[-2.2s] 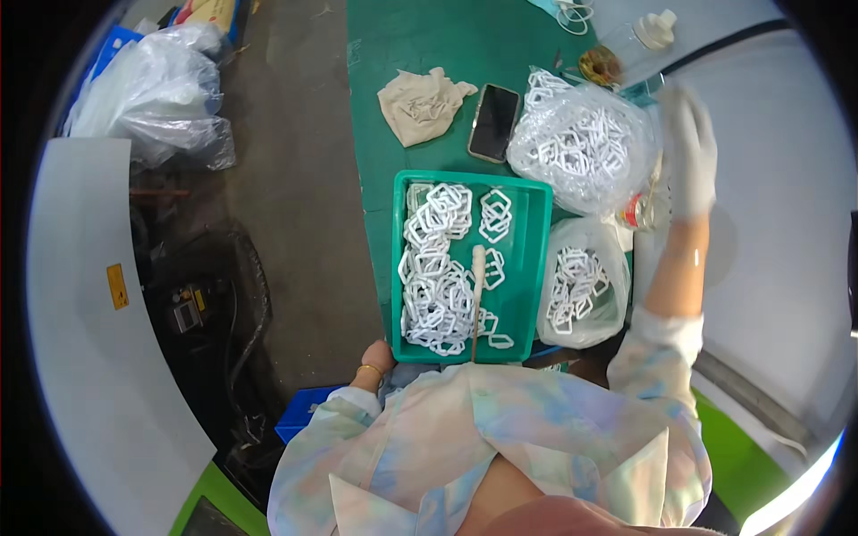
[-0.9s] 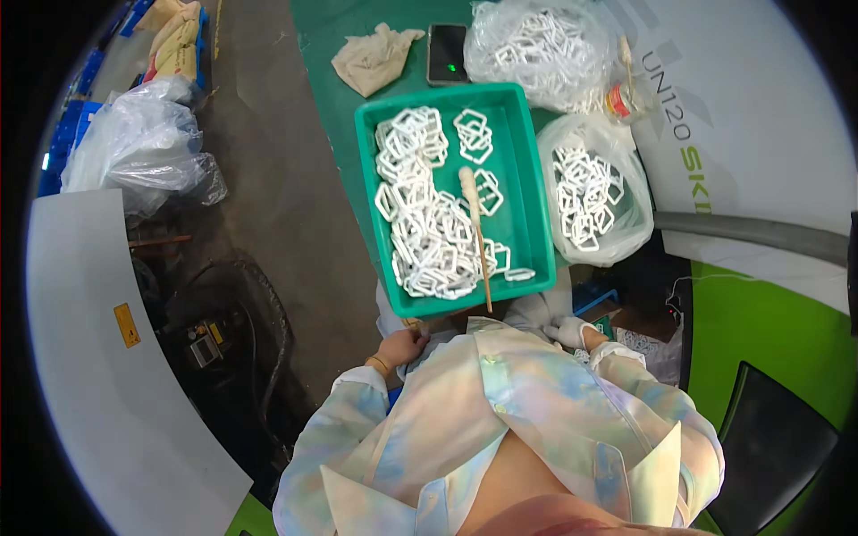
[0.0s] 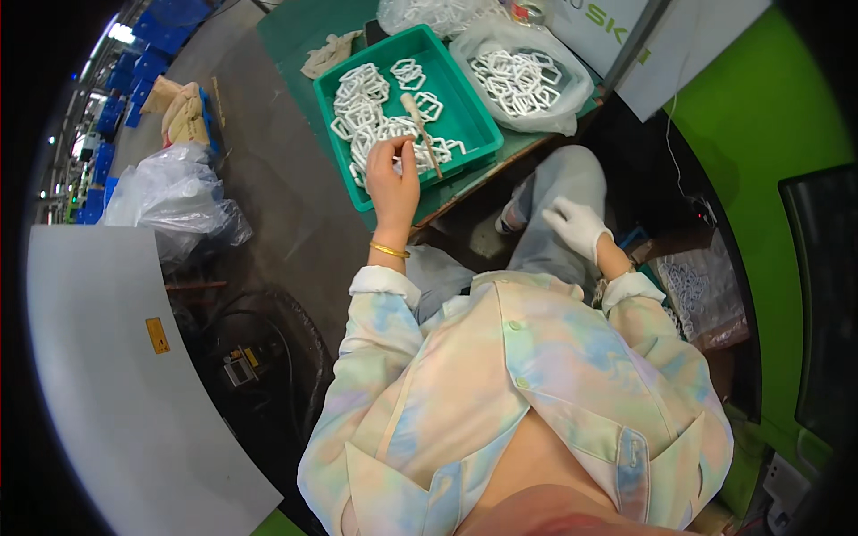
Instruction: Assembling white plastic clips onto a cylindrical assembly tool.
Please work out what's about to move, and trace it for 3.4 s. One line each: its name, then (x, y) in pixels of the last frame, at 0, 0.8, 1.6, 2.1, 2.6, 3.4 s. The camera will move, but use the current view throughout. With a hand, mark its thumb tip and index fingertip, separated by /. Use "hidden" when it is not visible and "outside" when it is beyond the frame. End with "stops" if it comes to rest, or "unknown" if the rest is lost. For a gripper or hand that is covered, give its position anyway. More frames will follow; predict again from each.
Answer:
cloth-wrapped wooden stick: (420, 129) (464, 84) (528, 110) (526, 111) (520, 111) (512, 91)
bunch of white plastic clips: (408, 74) (408, 74) (425, 104) (430, 124) (419, 93) (463, 83)
left hand: (409, 146)/(411, 143) (394, 91)/(391, 75) (423, 106)/(418, 97) (429, 125)/(420, 111) (417, 92)/(410, 81) (460, 85)/(464, 71)
right hand: (546, 214)/(552, 214) (489, 129)/(482, 104) (556, 172)/(549, 143) (554, 173)/(548, 145) (551, 176)/(544, 146) (529, 139)/(519, 136)

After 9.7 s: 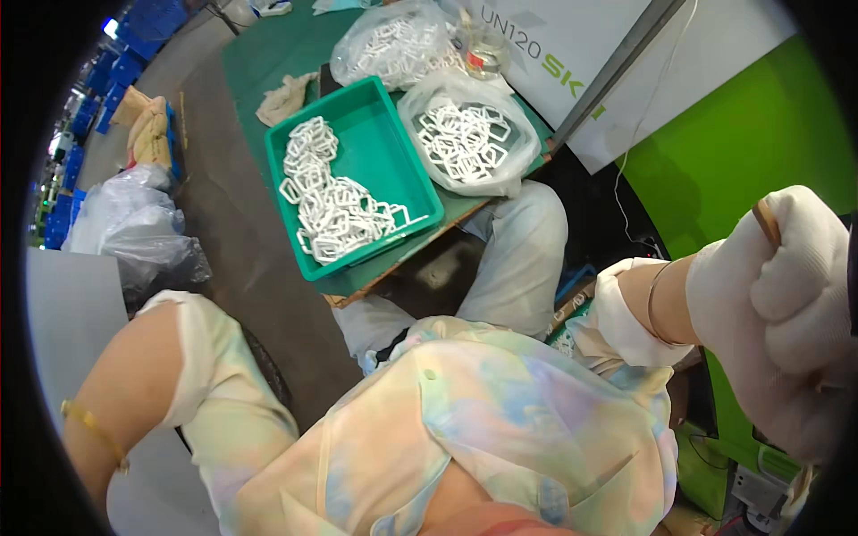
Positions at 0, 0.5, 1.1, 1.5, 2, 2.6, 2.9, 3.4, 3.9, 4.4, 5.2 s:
cloth-wrapped wooden stick: (767, 221) (565, 160) (419, 151) (478, 152) (433, 131) (432, 183) (442, 169) (454, 123) (478, 128) (490, 137) (482, 133)
bunch of white plastic clips: hidden (406, 162) (440, 183) (409, 161) (439, 184) (402, 158) (408, 167) (426, 177) (422, 174) (416, 161) (400, 143)

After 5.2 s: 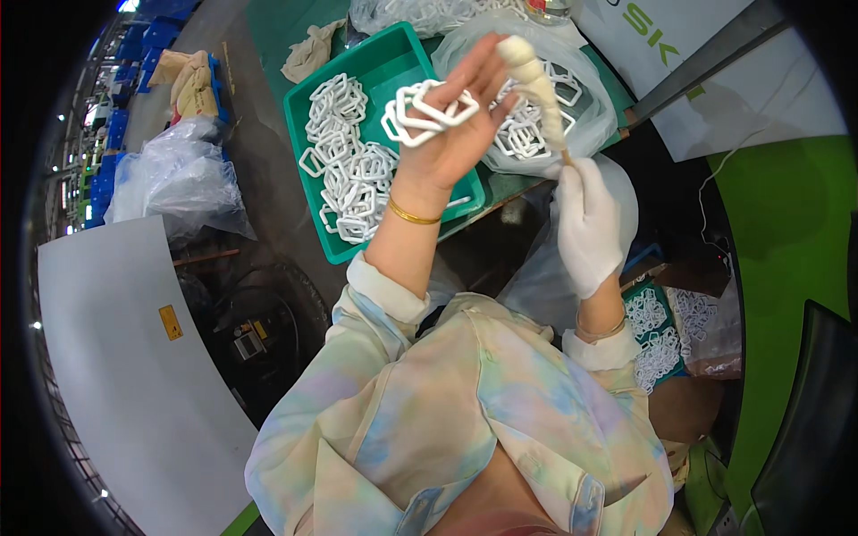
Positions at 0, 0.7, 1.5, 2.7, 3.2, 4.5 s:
cloth-wrapped wooden stick: (543, 99) (554, 72) (467, 131) (608, 114) (612, 112) (598, 119)
bunch of white plastic clips: (429, 113) (469, 126) (477, 104) hidden hidden hidden
left hand: (459, 76)/(493, 41) (476, 101)/(510, 65) (489, 90)/(508, 58) (492, 66)/(496, 49) (521, 128)/(534, 112) (408, 159)/(399, 131)
right hand: (566, 170)/(556, 175) (571, 149)/(565, 151) (527, 181)/(527, 178) (621, 176)/(609, 183) (625, 171)/(615, 177) (612, 175)/(602, 180)

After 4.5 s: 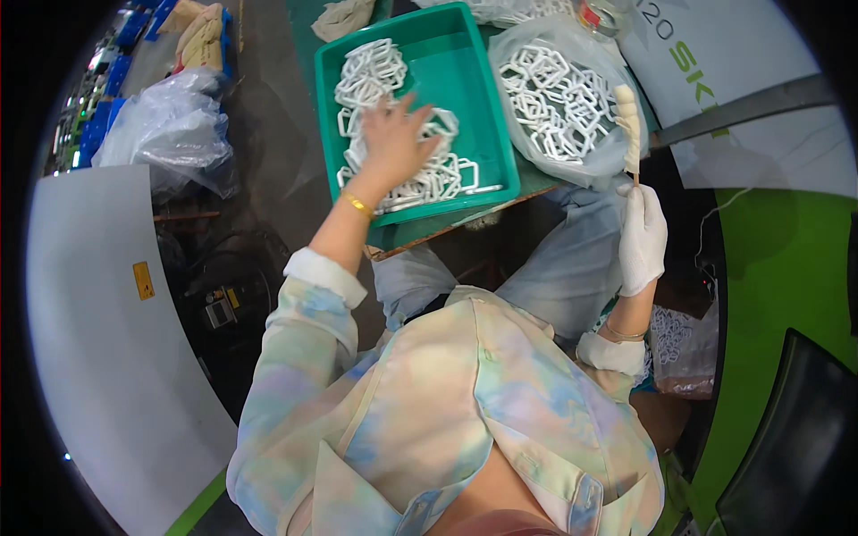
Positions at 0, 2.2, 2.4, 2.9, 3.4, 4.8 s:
cloth-wrapped wooden stick: (630, 137) (578, 135) (516, 125) (538, 89) (528, 92) (522, 126)
bunch of white plastic clips: hidden (420, 109) (457, 115) (514, 141) (505, 141) (496, 136)
left hand: (433, 139)/(428, 110) (415, 115)/(414, 102) (449, 120)/(451, 103) (509, 139)/(524, 129) (503, 138)/(514, 124) (489, 124)/(516, 109)
right hand: (635, 190)/(623, 193) (596, 188)/(585, 190) (543, 187)/(533, 186) (520, 169)/(531, 154) (547, 160)/(550, 151) (558, 182)/(550, 179)

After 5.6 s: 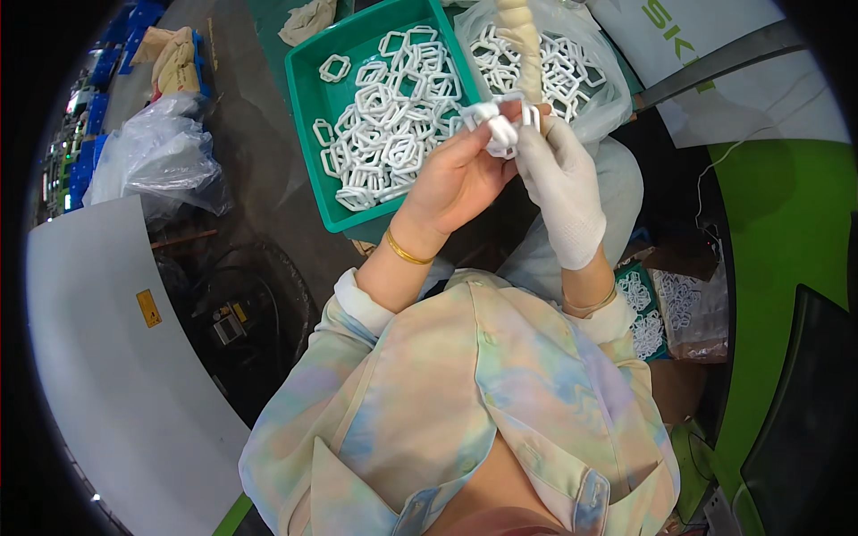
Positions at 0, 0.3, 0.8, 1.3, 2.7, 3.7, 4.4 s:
cloth-wrapped wooden stick: (526, 56) (524, 62) (543, 60) (521, 94) (626, 101) (464, 110) (519, 70)
bunch of white plastic clips: (500, 125) (506, 132) (504, 122) (472, 98) hidden hidden hidden
bunch of white plastic clips: hidden hidden hidden hidden (378, 85) (432, 95) (505, 130)
left hand: (485, 119)/(524, 102) (489, 126)/(523, 106) (461, 121)/(510, 97) (440, 88)/(481, 64) (371, 99)/(377, 86) (423, 107)/(433, 83) (494, 132)/(494, 97)
right hand: (523, 126)/(513, 123) (517, 137)/(512, 123) (535, 125)/(537, 113) (554, 155)/(552, 149) (636, 158)/(622, 155) (508, 169)/(499, 158) (510, 153)/(520, 129)

